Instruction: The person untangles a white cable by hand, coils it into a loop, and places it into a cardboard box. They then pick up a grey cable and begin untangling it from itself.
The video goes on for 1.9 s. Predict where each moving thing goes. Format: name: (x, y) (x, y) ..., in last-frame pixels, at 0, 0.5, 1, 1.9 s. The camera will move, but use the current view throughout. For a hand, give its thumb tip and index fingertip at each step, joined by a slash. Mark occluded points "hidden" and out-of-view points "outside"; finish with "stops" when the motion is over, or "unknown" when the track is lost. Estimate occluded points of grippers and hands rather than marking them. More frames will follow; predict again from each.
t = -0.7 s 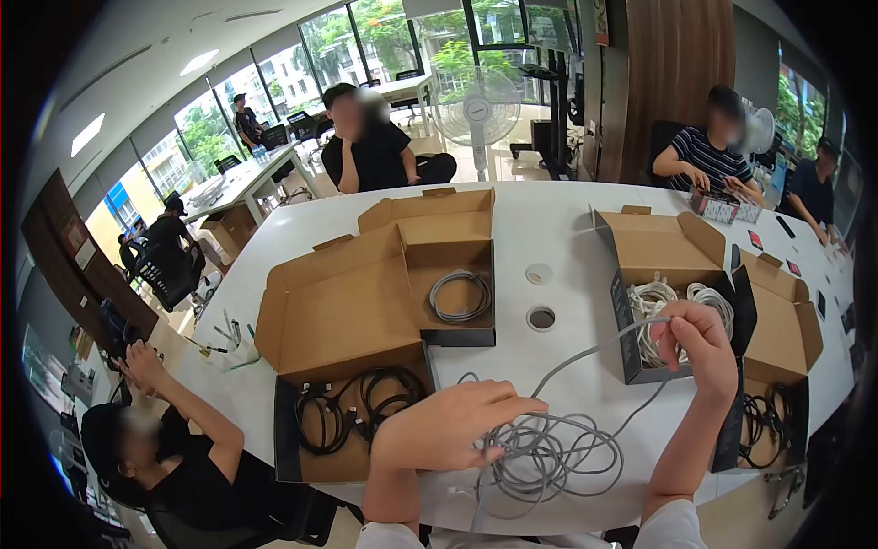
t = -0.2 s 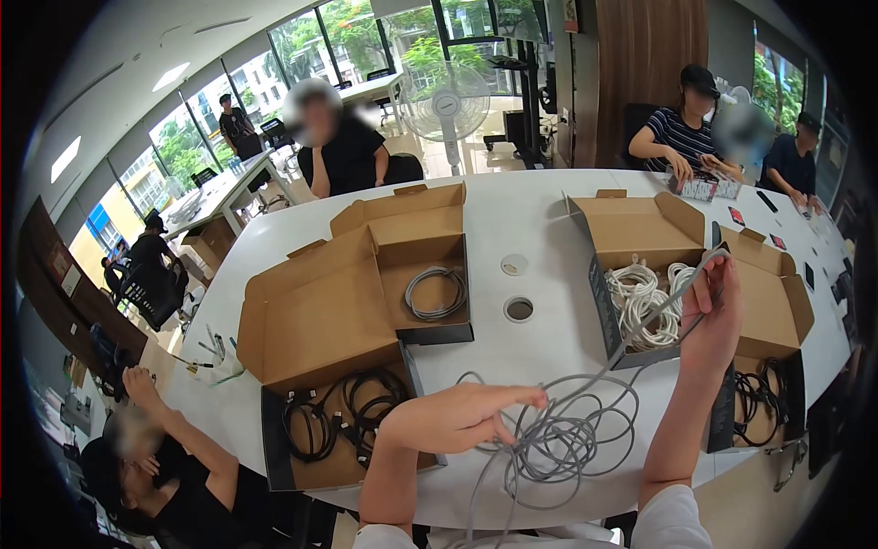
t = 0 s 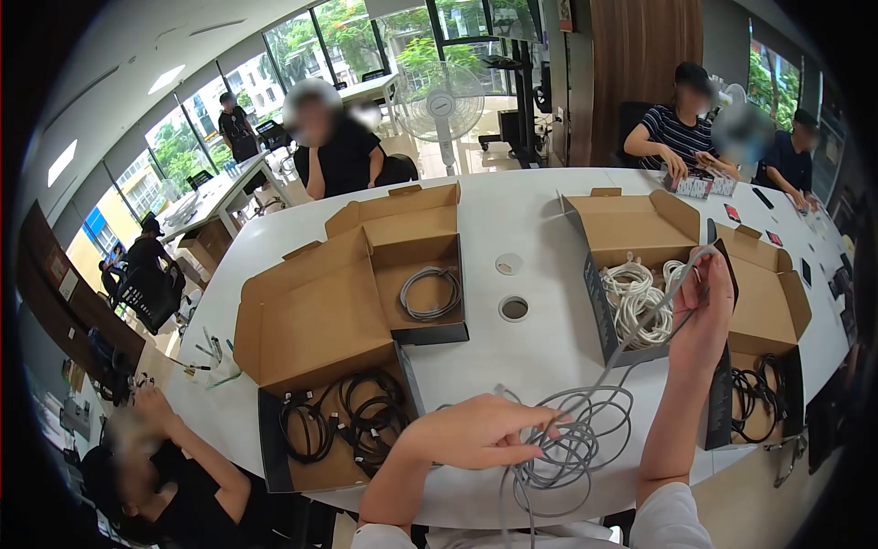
tangled grey cable: (562, 445) (552, 418) (518, 408) (540, 394)
left hand: (531, 445)/(557, 420) (520, 372)/(525, 367) (496, 351)/(494, 344) (522, 382)/(506, 322)
right hand: (721, 257)/(704, 251) (688, 299)/(714, 268) (533, 417)/(528, 390) (566, 321)/(573, 327)

